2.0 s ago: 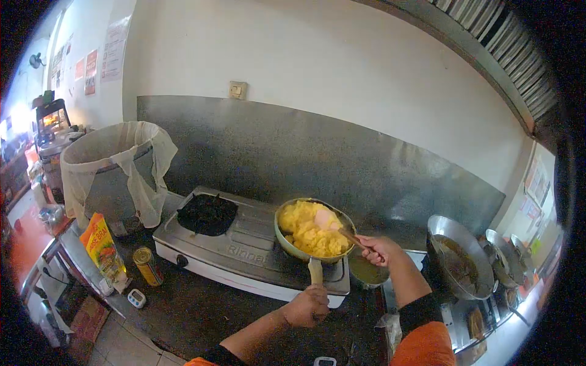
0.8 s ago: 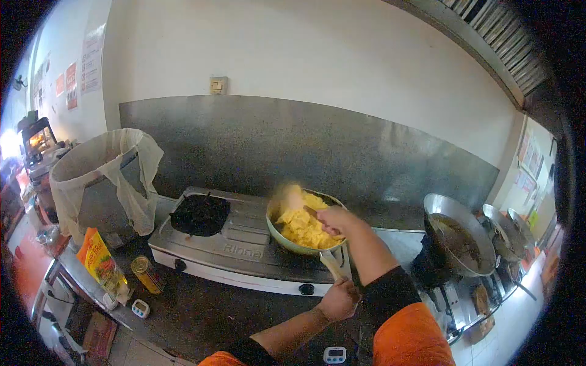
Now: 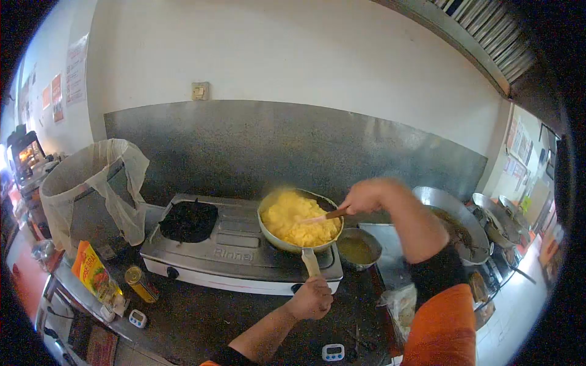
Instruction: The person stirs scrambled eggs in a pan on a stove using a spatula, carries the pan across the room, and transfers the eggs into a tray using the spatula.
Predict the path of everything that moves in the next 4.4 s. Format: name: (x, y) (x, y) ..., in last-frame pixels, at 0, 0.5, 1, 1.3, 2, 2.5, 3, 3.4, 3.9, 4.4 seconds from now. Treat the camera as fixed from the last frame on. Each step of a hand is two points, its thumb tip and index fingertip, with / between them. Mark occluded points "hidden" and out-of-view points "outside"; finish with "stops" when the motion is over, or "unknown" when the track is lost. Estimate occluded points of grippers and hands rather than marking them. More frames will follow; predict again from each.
frying pan with pale handle: (300, 222) (301, 220) (309, 219) (309, 219) (310, 217) (304, 222) (289, 244) (230, 314) hidden hidden
pink spatula with wooden handle: (331, 215) (329, 217) (333, 223) (348, 240) (340, 242) (330, 242) (332, 267) (314, 312) hidden hidden
scrambled eggs: (299, 220) (298, 218) (307, 217) (319, 215) (318, 211) (311, 214) (296, 235) (220, 353) hidden hidden
left hand: (326, 306)/(322, 304) (324, 305)/(319, 304) (308, 294)/(300, 283) (310, 292)/(297, 294) (318, 275)/(307, 271) (246, 258)/(252, 264) (176, 273)/(183, 277) outside unknown
right hand: (350, 217)/(342, 215) (338, 218)/(336, 217) (344, 230)/(341, 224) (378, 244)/(387, 222) (365, 272)/(369, 259) (345, 271)/(349, 262) (350, 307)/(357, 297) (388, 346)/(386, 334) unknown

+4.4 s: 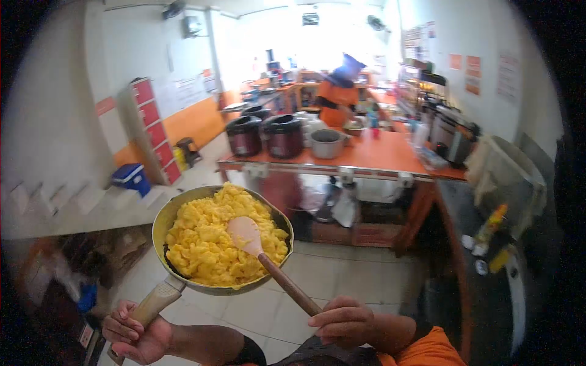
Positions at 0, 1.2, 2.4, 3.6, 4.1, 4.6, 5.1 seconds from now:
frying pan with pale handle: (223, 240) (197, 138) (239, 92) hidden (316, 82) (335, 84) (353, 83)
pink spatula with wooden handle: (275, 271) (216, 146) (245, 106) hidden (318, 88) (337, 88) (355, 90)
scrambled eggs: (223, 237) (198, 136) (239, 95) hidden (316, 82) (336, 83) (353, 82)
left hand: (111, 333)/(123, 334) (160, 169)/(165, 168) (211, 98)/(213, 101) unknown
right hand: (296, 337)/(295, 329) (237, 146)/(235, 145) (249, 105)/(249, 106) unknown

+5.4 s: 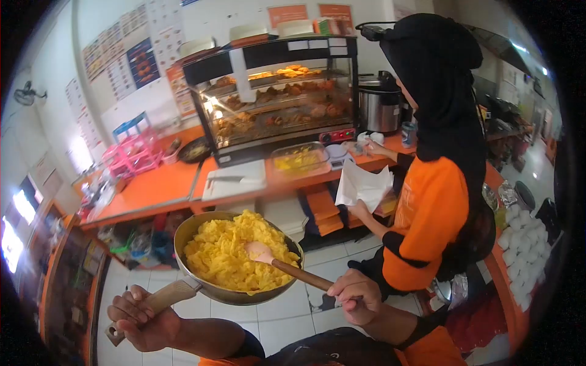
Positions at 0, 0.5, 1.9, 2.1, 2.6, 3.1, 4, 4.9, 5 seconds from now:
frying pan with pale handle: (238, 257) (293, 136) (313, 110) (312, 114) (308, 120) (310, 117) (308, 118) stops
pink spatula with wooden handle: (293, 271) (319, 151) (328, 124) (329, 131) (328, 144) (325, 139) stops
scrambled eggs: (239, 253) (294, 134) (313, 109) (313, 112) (309, 120) (310, 117) stops
left hand: (116, 323)/(132, 325) (234, 136)/(236, 144) (292, 96)/(290, 106) (291, 102)/(291, 106) (284, 103)/(283, 112) (285, 104)/(284, 105) (283, 104)/(280, 109) (275, 91)/(275, 94) (274, 92)/(274, 95)
right hand: (349, 306)/(342, 297) (344, 162)/(341, 164) (343, 118)/(342, 122) (344, 124)/(342, 128) (341, 140)/(339, 141) (341, 135)/(337, 134) (336, 127)/(335, 130) stops

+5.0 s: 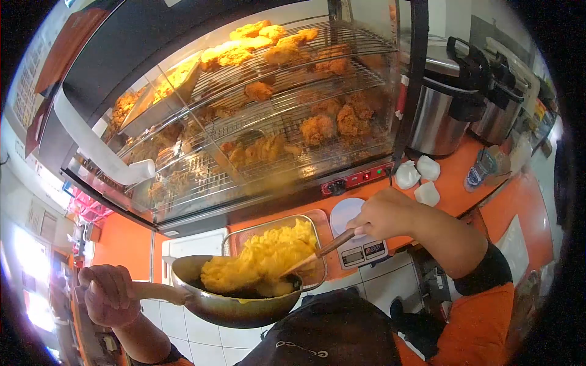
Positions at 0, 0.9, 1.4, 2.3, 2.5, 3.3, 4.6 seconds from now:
frying pan with pale handle: (236, 290) (244, 303) (226, 302) (200, 296) (206, 298) (203, 306) (225, 299)
pink spatula with wooden handle: (323, 252) (305, 231) (309, 217) (265, 215) (269, 218) (224, 221) (328, 262)
scrambled eggs: (264, 259) (257, 265) (226, 261) (216, 260) (217, 263) (221, 268) (223, 261)
left hand: (90, 281)/(96, 290) (82, 295)/(95, 311) (84, 305)/(96, 318) (90, 307)/(103, 323) (90, 305)/(103, 321) (93, 312)/(104, 326) (70, 322)/(81, 329)
right hand: (362, 232)/(354, 232) (342, 236)/(337, 224) (352, 216)/(349, 208) (298, 204)/(290, 198) (305, 207)/(295, 201) (252, 209)/(245, 205) (393, 243)/(381, 238)

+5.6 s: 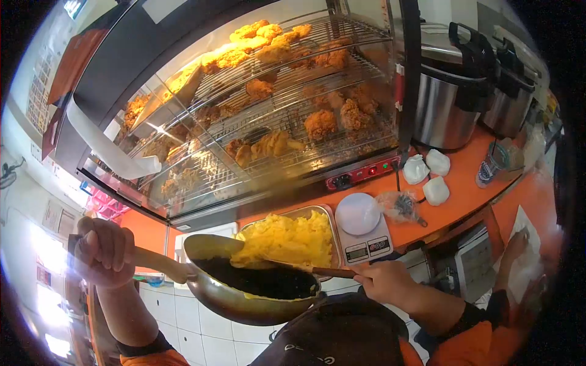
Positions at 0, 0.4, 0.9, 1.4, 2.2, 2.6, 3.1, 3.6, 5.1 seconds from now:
frying pan with pale handle: (252, 280) (243, 279) (244, 283) (214, 291) (206, 288) (191, 280) (160, 304) (133, 300) (125, 298)
pink spatula with wooden handle: (319, 271) (320, 268) (306, 266) (316, 257) (286, 246) (284, 246) (293, 232) (291, 253) (209, 280)
scrambled eggs: (286, 242) (288, 240) (290, 242) (285, 247) (280, 250) (280, 250) (270, 256) (269, 255) (262, 254)
left hand: (86, 231)/(92, 253) (78, 243)/(84, 257) (70, 237)/(78, 254) (44, 263)/(60, 276) (53, 270)/(61, 276) (43, 291)/(48, 297) (72, 346)/(79, 349) (107, 347)/(117, 354) (97, 333)/(102, 334)
right hand: (359, 280)/(355, 270) (362, 281)/(359, 274) (343, 281)/(343, 275) (354, 274)/(351, 267) (331, 269)/(326, 252) (340, 270)/(329, 254) (334, 234)/(328, 221) (332, 257)/(322, 246) (220, 294)/(211, 302)

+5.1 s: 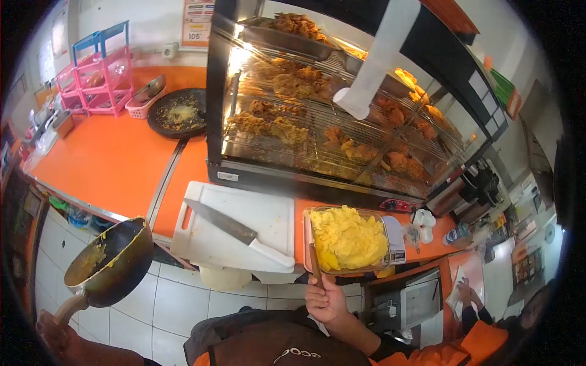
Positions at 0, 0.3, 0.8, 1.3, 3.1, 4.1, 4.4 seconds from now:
frying pan with pale handle: (110, 262) (127, 259) (142, 252) (141, 250) hidden (244, 344) (221, 345)
pink spatula with wooden handle: (313, 254) (322, 250) (347, 253) (365, 265) hidden (402, 257) (414, 256)
scrambled eggs: (348, 238) (348, 238) (354, 241) (359, 243) hidden (348, 241) (354, 242)
right hand: (325, 272)/(318, 282) (331, 270)/(324, 280) (355, 279)/(351, 288) (367, 295)/(361, 305) unknown

